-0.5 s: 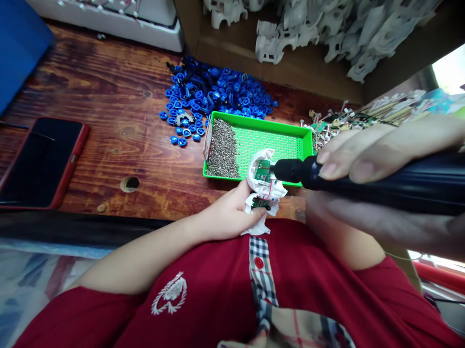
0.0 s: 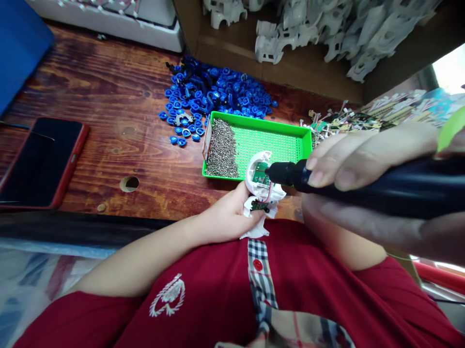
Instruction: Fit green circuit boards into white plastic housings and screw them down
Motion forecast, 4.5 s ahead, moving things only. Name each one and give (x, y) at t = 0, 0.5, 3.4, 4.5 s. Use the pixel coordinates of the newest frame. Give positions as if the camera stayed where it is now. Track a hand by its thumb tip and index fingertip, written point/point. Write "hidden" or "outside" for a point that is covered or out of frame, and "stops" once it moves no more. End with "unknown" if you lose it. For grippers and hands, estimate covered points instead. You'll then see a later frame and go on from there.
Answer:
black electric screwdriver: hidden (382, 148) (370, 169) (361, 147)
white plastic housing with two circuit boards: (261, 193) (237, 173) (229, 172) (231, 169)
left hand: (268, 213)/(268, 183) (253, 189)/(245, 165) (246, 188)/(234, 157) (248, 188)/(235, 154)

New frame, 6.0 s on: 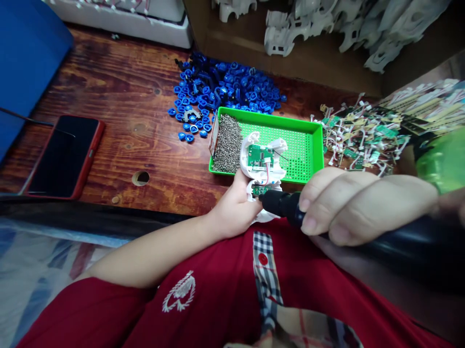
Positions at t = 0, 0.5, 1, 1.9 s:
white plastic housing with two circuit boards: (263, 176) (267, 181) (283, 189) (285, 183)
left hand: (278, 198)/(267, 160) (281, 201)/(275, 176) (287, 212)/(286, 179) (277, 216)/(289, 180)

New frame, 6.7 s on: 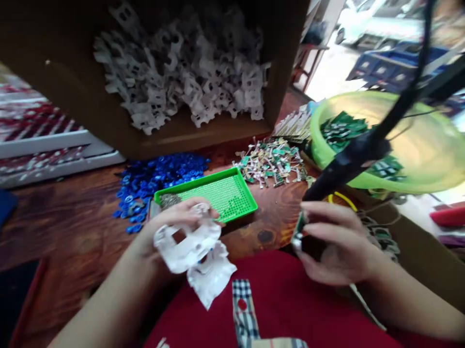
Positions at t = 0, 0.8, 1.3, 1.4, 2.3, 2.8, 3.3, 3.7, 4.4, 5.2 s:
white plastic housing: (198, 253) (201, 258) (206, 262) (201, 262) (197, 252) (201, 249) (201, 249) (186, 248) (174, 257) (174, 250)
green circuit board: hidden (241, 237) (202, 239) (203, 237) (201, 229) (202, 229) (202, 232) (187, 224) (176, 235) (171, 232)
left hand: (199, 218)/(202, 208) (168, 231)/(208, 214) (184, 225)/(219, 220) (195, 234)/(219, 226) (206, 234)/(206, 226) (205, 233)/(205, 221) (201, 241)/(198, 224) (188, 229)/(191, 224) (176, 248)/(182, 233) (184, 267)/(178, 228)

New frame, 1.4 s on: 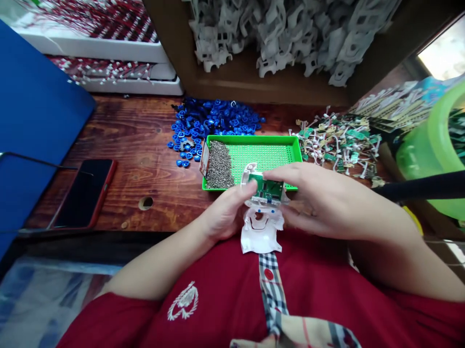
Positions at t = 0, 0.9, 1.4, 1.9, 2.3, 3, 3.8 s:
white plastic housing: (262, 211) (252, 201) (255, 199) (256, 199) (237, 192) (228, 196) (229, 189)
green circuit board: (264, 189) (257, 180) (257, 181) (257, 184) (239, 171) (230, 176) (227, 171)
left hand: (260, 182)/(280, 185) (263, 187)/(262, 180) (262, 186)/(260, 174) (256, 192)/(253, 174) (242, 176)/(241, 173) (231, 188)/(234, 177) (236, 208)/(230, 171)
right hand: (283, 208)/(265, 178) (274, 196)/(259, 174) (267, 188)/(269, 161) (263, 186)/(267, 184) (299, 145)/(294, 145) (258, 123)/(262, 122) (256, 150)/(256, 145)

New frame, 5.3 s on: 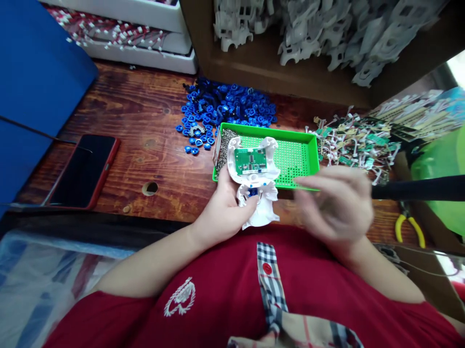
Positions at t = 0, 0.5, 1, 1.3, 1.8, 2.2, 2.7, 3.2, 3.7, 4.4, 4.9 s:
white plastic housing: (254, 182) (263, 174) (264, 178) (260, 186) stops
green circuit board: (251, 160) (259, 162) (262, 164) (258, 167) stops
blue plastic button: (253, 191) (259, 181) (257, 186) (256, 188) (256, 191) stops
small green circuit board with wires: hidden hidden (320, 162) (353, 163) (279, 167) (287, 178) (287, 177) (273, 192) (260, 179) (289, 175) (289, 186)
left hand: (263, 197)/(247, 163) (275, 186)/(267, 169) (264, 197)/(238, 159) (274, 191)/(273, 165) (280, 177)/(286, 171) (281, 187)/(293, 175) (278, 187)/(293, 167) (266, 186)/(283, 191) (247, 174)/(256, 171) (275, 192)/(281, 170) (271, 192)/(287, 181)
right hand: (297, 189)/(298, 177) (320, 162)/(320, 160) (321, 164)/(325, 166) (334, 168)/(339, 166) (312, 179)/(314, 168) (299, 194)/(294, 177) (297, 193)/(298, 180) (293, 193)/(290, 184) (281, 192)/(277, 184) (299, 185)/(308, 167) (294, 194)/(302, 178)

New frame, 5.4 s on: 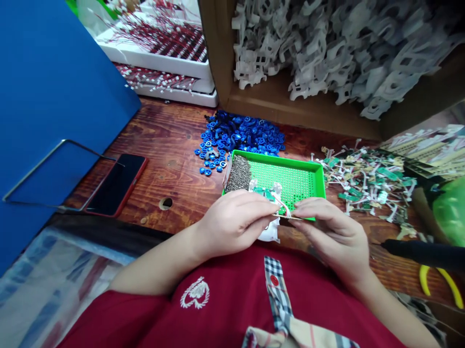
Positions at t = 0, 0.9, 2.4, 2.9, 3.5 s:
small green circuit board with wires: (289, 217) (299, 195) (287, 207) (285, 203) (279, 199)
left hand: (274, 221)/(286, 216) (213, 152)/(213, 152) (293, 223)/(294, 212) (288, 207)/(284, 202) (281, 203)/(271, 197)
right hand: (296, 225)/(296, 217) (305, 208)/(309, 199) (297, 221)/(295, 208) (289, 224)/(293, 205) (280, 218)/(286, 197)

